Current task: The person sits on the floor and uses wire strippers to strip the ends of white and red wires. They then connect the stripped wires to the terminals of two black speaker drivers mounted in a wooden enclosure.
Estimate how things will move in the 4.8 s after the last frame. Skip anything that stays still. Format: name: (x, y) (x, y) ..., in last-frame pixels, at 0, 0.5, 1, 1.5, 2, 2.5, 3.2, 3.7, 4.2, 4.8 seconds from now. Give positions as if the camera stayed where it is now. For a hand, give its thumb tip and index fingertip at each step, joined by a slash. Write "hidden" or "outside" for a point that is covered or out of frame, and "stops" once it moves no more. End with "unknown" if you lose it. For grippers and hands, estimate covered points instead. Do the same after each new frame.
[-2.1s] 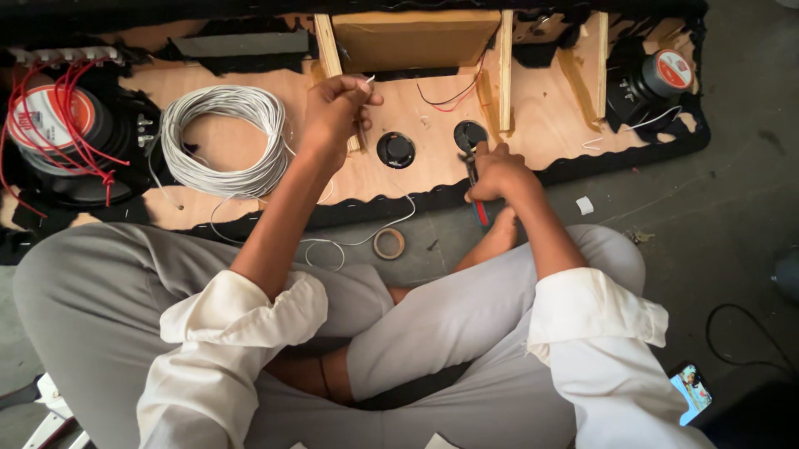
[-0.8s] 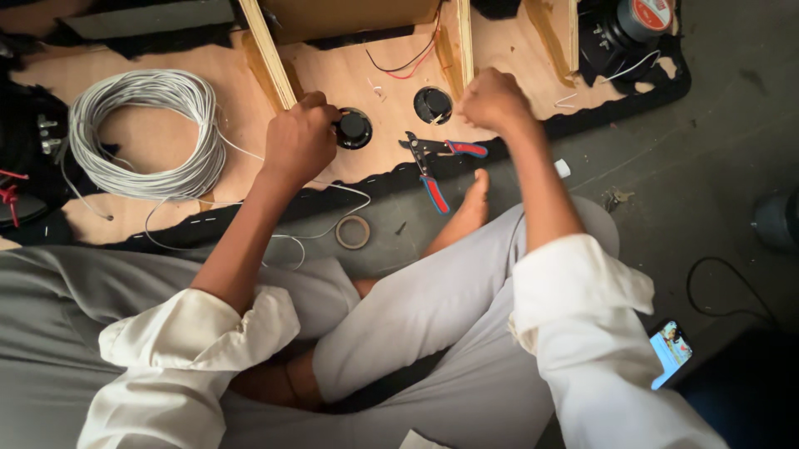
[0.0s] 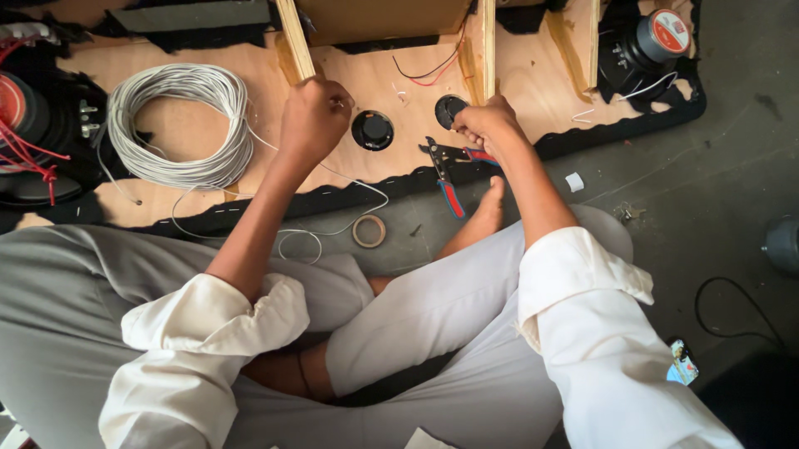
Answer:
loose length of white wire: (385, 201) (386, 199) (386, 201) (386, 202) (384, 203) (383, 203) (405, 223) (423, 201) (421, 202) (446, 189)
left hand: (341, 103)/(347, 101) (341, 100)/(345, 94) (342, 97)/(341, 95) (340, 96)/(340, 93) (341, 97)/(339, 95) (340, 95)/(339, 93) (457, 152)/(443, 153) (463, 113)/(443, 95) (445, 104)/(437, 103) (460, 112)/(445, 95)
right hand: (457, 124)/(466, 124) (472, 118)/(480, 115) (461, 128)/(467, 128) (470, 91)/(477, 97) (459, 101)/(452, 113) (461, 109)/(454, 109) (513, 93)/(510, 100) (536, 56)/(535, 63) (526, 65)/(531, 62) (474, 96)/(461, 90)

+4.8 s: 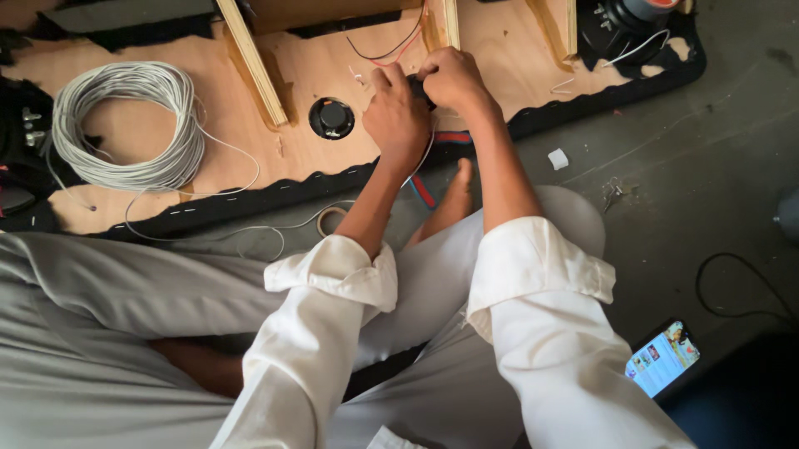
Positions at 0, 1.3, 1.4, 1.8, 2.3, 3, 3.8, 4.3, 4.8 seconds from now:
loose length of white wire: (408, 180) (394, 192) stops
left hand: (417, 98)/(399, 81) (395, 94)/(386, 82) (390, 92)/(386, 82) (391, 93)/(388, 82) (396, 89)/(393, 79) (395, 97)/(390, 80) (393, 94)/(391, 77) (397, 90)/(388, 78) (403, 88)/(388, 67)
right hand: (434, 80)/(421, 74) (429, 99)/(415, 84) (424, 101)/(416, 84) (412, 102)/(415, 80) (409, 98)/(413, 81) (411, 97)/(423, 69) (418, 98)/(407, 81) (420, 120)/(398, 91) (425, 123)/(407, 106)

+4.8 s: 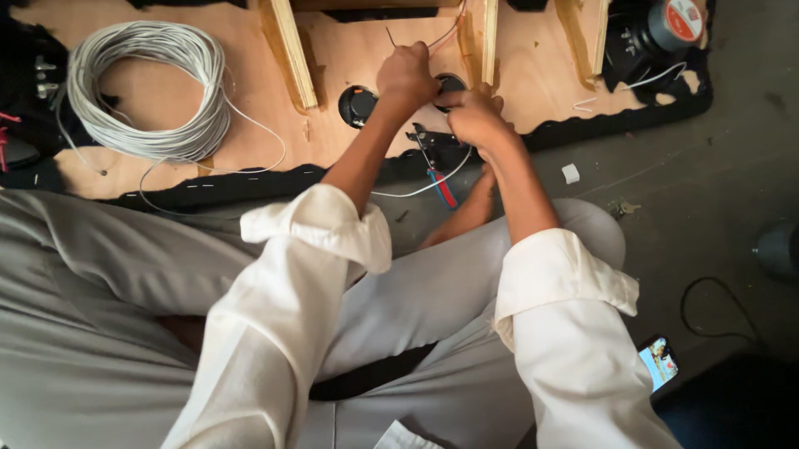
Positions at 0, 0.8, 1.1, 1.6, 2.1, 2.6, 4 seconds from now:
left hand: (433, 85)/(420, 61) (438, 78)/(421, 54) (433, 85)/(427, 52) (435, 76)/(430, 55) (426, 83)/(427, 55) (427, 80)/(418, 57) (417, 88)/(423, 71)
right hand: (454, 123)/(436, 103) (458, 118)/(442, 98) (464, 122)/(444, 101) (461, 125)/(435, 103) (478, 88)/(469, 75) (461, 97)/(440, 74) (458, 100)/(439, 92)

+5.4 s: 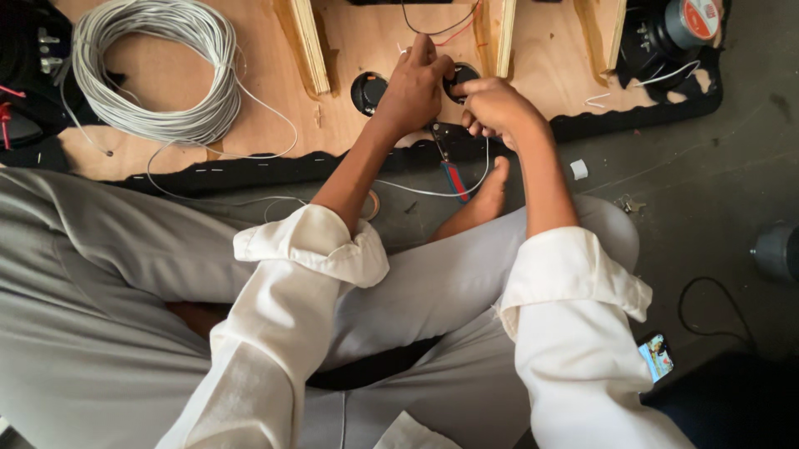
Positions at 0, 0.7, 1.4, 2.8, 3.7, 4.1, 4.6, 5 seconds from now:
left hand: (433, 83)/(446, 74) (444, 97)/(454, 86) (441, 94)/(449, 84) (441, 89)/(448, 82) (437, 85)/(450, 58) (438, 82)/(449, 58) (436, 77)/(442, 66) (434, 81)/(441, 64)
right hand: (470, 106)/(452, 91) (467, 94)/(468, 107) (469, 98)/(452, 90) (482, 105)/(452, 91) (461, 112)/(445, 94) (484, 73)/(472, 62) (457, 85)/(450, 72) (466, 99)/(451, 73)

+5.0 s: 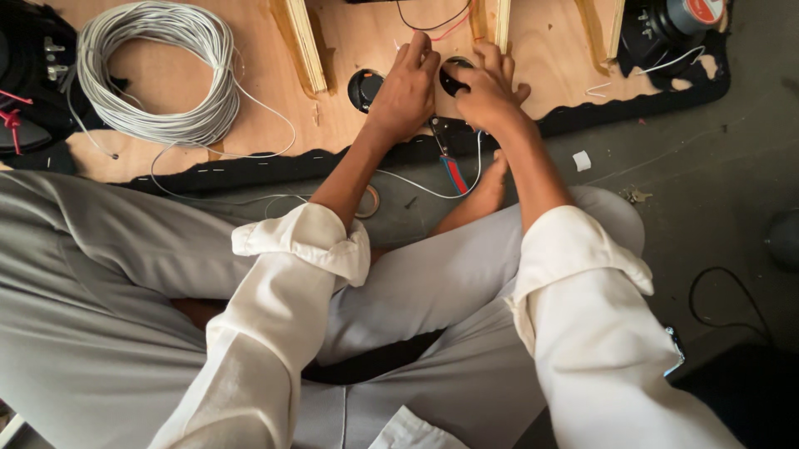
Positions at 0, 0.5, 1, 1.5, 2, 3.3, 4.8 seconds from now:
red and blue wire strippers: (448, 145) (448, 145) (448, 145) (448, 145) (448, 145) outside (476, 43)
left hand: (429, 81)/(435, 65) (429, 84)/(438, 66) (442, 77)/(436, 44) (448, 69)/(434, 35) (452, 66)/(435, 34) (425, 48)/(428, 40) (427, 49)/(429, 31)
right hand: (462, 98)/(446, 73) (465, 107)/(440, 82) (472, 39)/(480, 29) (469, 54)/(470, 36) (473, 45)/(477, 31) (533, 28)/(537, 19) (497, 47)/(490, 40)

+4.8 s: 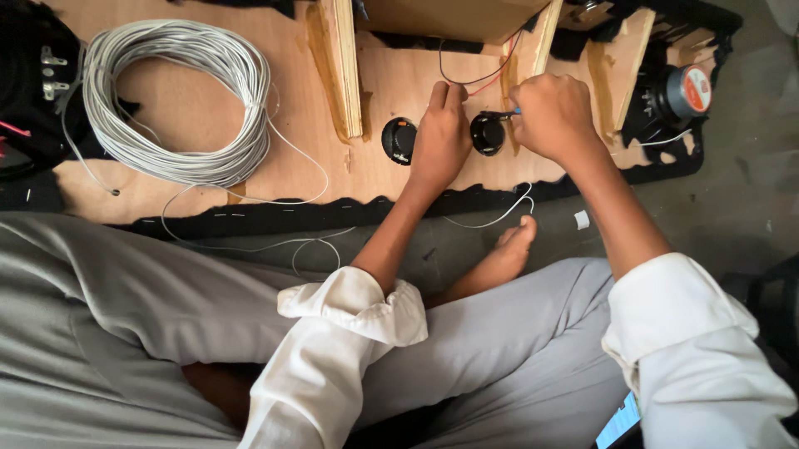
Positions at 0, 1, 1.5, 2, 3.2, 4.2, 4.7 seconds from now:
right hand: (523, 117)/(517, 109) (515, 120)/(514, 115) (501, 129)/(510, 120) (502, 130)/(509, 120) (512, 129)/(522, 122) (507, 122)/(511, 118) (508, 129)/(512, 122)

